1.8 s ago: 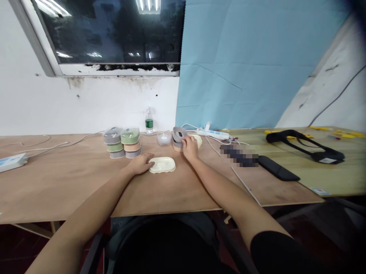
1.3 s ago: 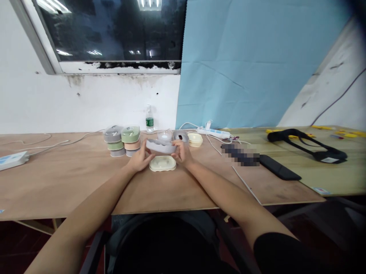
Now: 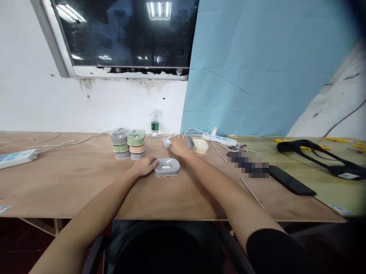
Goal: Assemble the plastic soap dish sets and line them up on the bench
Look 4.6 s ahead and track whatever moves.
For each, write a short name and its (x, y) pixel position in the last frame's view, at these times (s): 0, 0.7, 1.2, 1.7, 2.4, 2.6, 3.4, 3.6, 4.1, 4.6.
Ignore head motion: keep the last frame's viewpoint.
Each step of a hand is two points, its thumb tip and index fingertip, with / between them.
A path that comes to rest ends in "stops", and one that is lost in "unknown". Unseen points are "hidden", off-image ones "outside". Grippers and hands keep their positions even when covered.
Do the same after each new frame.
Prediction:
grey soap dish body: (167, 167) (167, 167) (167, 167) (167, 168) (167, 167) (166, 168) (168, 165) (167, 163) (161, 156) (155, 155)
clear plastic lid: (168, 142) (165, 148) (166, 160) (167, 162) (167, 161) (166, 162) (168, 160) (167, 159) (161, 152) (154, 149)
left hand: (159, 162)/(158, 162) (158, 158)/(151, 144) (158, 158)/(157, 153) (158, 160)/(158, 157) (164, 174)/(162, 155) (163, 175)/(161, 154) (161, 168)/(161, 154) (159, 166)/(161, 154) (159, 162)/(162, 153) (158, 162)/(161, 153)
right hand: (171, 145)/(169, 143) (175, 151)/(175, 144) (174, 156)/(174, 152) (173, 160)/(172, 163) (174, 159)/(174, 163) (173, 162)/(174, 162) (175, 174)/(172, 154) (175, 172)/(172, 154) (161, 165)/(164, 151) (165, 162)/(164, 151)

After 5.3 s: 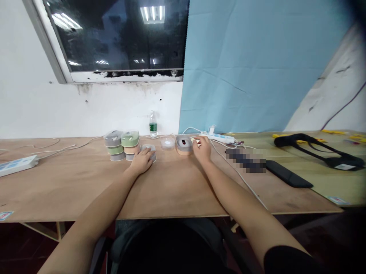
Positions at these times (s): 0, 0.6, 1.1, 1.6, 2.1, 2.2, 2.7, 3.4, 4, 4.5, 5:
grey soap dish body: (149, 153) (143, 152) (140, 152) stops
clear plastic lid: (149, 148) (142, 148) (140, 148) stops
cream soap dish tray: (198, 142) (198, 142) (203, 131) (154, 160) (159, 161) stops
grey soap dish body: (184, 142) (184, 142) (184, 142) (184, 142) (184, 142) (184, 142) (183, 142) (184, 139) (160, 147) (164, 152) (158, 151)
left hand: (152, 160)/(155, 152) (148, 157)/(148, 151) (144, 156)/(146, 150) (144, 156)/(146, 150) (152, 156)/(154, 151) (158, 163)/(159, 157) (162, 171)/(163, 165) (161, 169)/(162, 161) (154, 157)/(148, 139) (153, 154)/(149, 141) (149, 151)/(149, 153)
right hand: (195, 142)/(193, 139) (197, 148)/(199, 144) (202, 140)/(205, 135) (168, 157)/(168, 157) (171, 161)/(176, 166) (171, 161)/(176, 166) (182, 149)/(181, 145) (186, 146)/(183, 144) (167, 160)/(168, 154) (176, 153)/(174, 145) (168, 159)/(169, 144)

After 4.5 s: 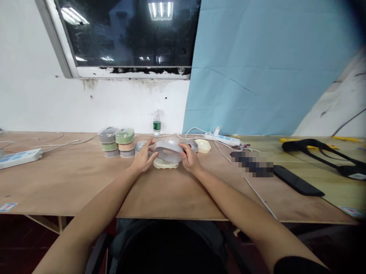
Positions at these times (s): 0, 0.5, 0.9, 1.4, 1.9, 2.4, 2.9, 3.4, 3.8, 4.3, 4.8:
grey soap dish body: (168, 151) (162, 150) (165, 157) (166, 160) stops
clear plastic lid: (172, 142) (172, 142) (172, 142) (172, 142) (171, 141) (171, 141) (166, 146) (167, 151) (165, 157) stops
left hand: (157, 153)/(153, 139) (153, 149)/(152, 151) (155, 150)/(157, 157) (159, 156)/(157, 156) (158, 159)/(155, 160) (159, 158)/(155, 159) (156, 151)/(154, 142) (159, 154)/(155, 143) (160, 158)/(157, 154) (160, 165)/(155, 153) (160, 163)/(157, 153)
right hand: (181, 152)/(178, 144) (172, 158)/(174, 143) (171, 161)/(170, 151) (173, 165)/(172, 156) (171, 145)/(171, 143) (173, 144)/(171, 143) (175, 148)/(176, 142) (176, 150)/(178, 143) (174, 154)/(172, 156) (172, 155)/(172, 151) (171, 157)/(172, 150)

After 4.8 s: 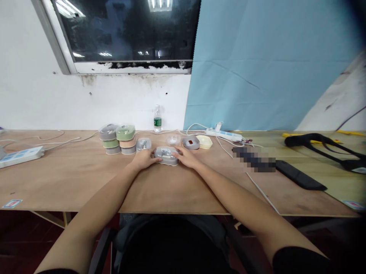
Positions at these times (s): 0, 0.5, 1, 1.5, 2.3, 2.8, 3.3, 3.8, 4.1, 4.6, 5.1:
grey soap dish body: (166, 157) (166, 157) (166, 156) (168, 151) (150, 137) (144, 142) stops
clear plastic lid: (166, 151) (166, 151) (166, 151) (168, 146) (150, 132) (144, 137) stops
cream soap dish tray: (204, 142) (204, 142) (204, 142) (204, 142) (204, 142) (204, 142) (204, 142) (204, 140) (212, 124) (170, 144) (170, 155)
left hand: (161, 159)/(158, 149) (159, 157)/(158, 148) (159, 165)/(158, 147) (165, 160)/(162, 144) (150, 148)/(146, 134) (145, 149)/(139, 137) (139, 146)/(136, 134) (162, 162)/(165, 156) (161, 160)/(163, 154) (163, 158)/(155, 138) (164, 163)/(163, 158)
right hand: (173, 153)/(173, 146) (175, 151)/(175, 153) (171, 168)/(171, 146) (169, 157)/(175, 143) (167, 160)/(167, 141) (172, 155)/(169, 144) (210, 139)/(210, 135) (206, 145)/(208, 145) (215, 136)/(215, 134) (182, 141)/(180, 145) (196, 139)/(194, 140)

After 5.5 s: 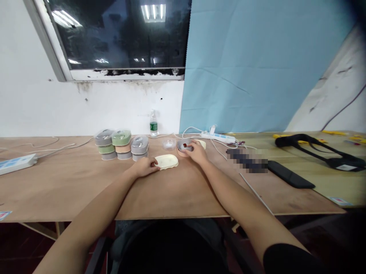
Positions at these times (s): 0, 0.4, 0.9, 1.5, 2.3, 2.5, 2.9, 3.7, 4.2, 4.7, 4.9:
grey soap dish body: (184, 145) (179, 139) (167, 154) (167, 152) (166, 164) stops
clear plastic lid: (169, 144) (169, 144) (169, 144) (169, 144) (169, 144) (169, 144) (169, 141) (167, 153) (167, 160) stops
left hand: (160, 168)/(158, 166) (160, 168)/(159, 163) (160, 167)/(157, 165) (156, 157)/(155, 145) (157, 162)/(154, 166) (157, 162)/(153, 167) (158, 161)/(155, 164) (157, 155)/(153, 145) (161, 160)/(160, 157) (161, 176)/(159, 154) (161, 175)/(159, 153)
right hand: (184, 150)/(187, 147) (187, 143)/(187, 145) (176, 149)/(180, 152) (176, 147)/(179, 159) (172, 154)/(180, 158) (174, 144)/(176, 147) (175, 145)/(173, 145) (173, 154)/(180, 163) (173, 158)/(182, 168) (174, 155)/(183, 166) (174, 154)/(182, 166)

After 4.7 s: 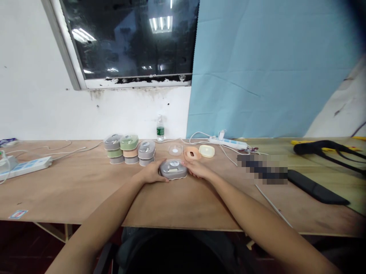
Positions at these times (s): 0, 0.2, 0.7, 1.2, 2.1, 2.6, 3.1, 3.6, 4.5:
grey soap dish body: (173, 170) (173, 170) (152, 145) (146, 147) stops
clear plastic lid: (173, 165) (173, 165) (151, 141) (146, 142) stops
cream soap dish tray: (206, 151) (206, 151) (206, 151) (206, 151) (206, 151) (207, 151) (209, 147) (188, 149) (172, 176)
left hand: (168, 182)/(166, 159) (168, 181)/(166, 158) (154, 155)/(143, 138) (148, 152)/(137, 140) (147, 149)/(137, 138) (168, 169)/(169, 165) (167, 171)/(168, 167) (166, 171)/(167, 157) (168, 174)/(169, 168)
right hand: (181, 161)/(191, 172) (181, 160)/(190, 172) (182, 162)/(186, 170) (181, 165)/(189, 171) (199, 149)/(198, 149) (207, 158)/(207, 153) (213, 150)/(213, 150) (200, 150)/(199, 152) (191, 162)/(191, 158)

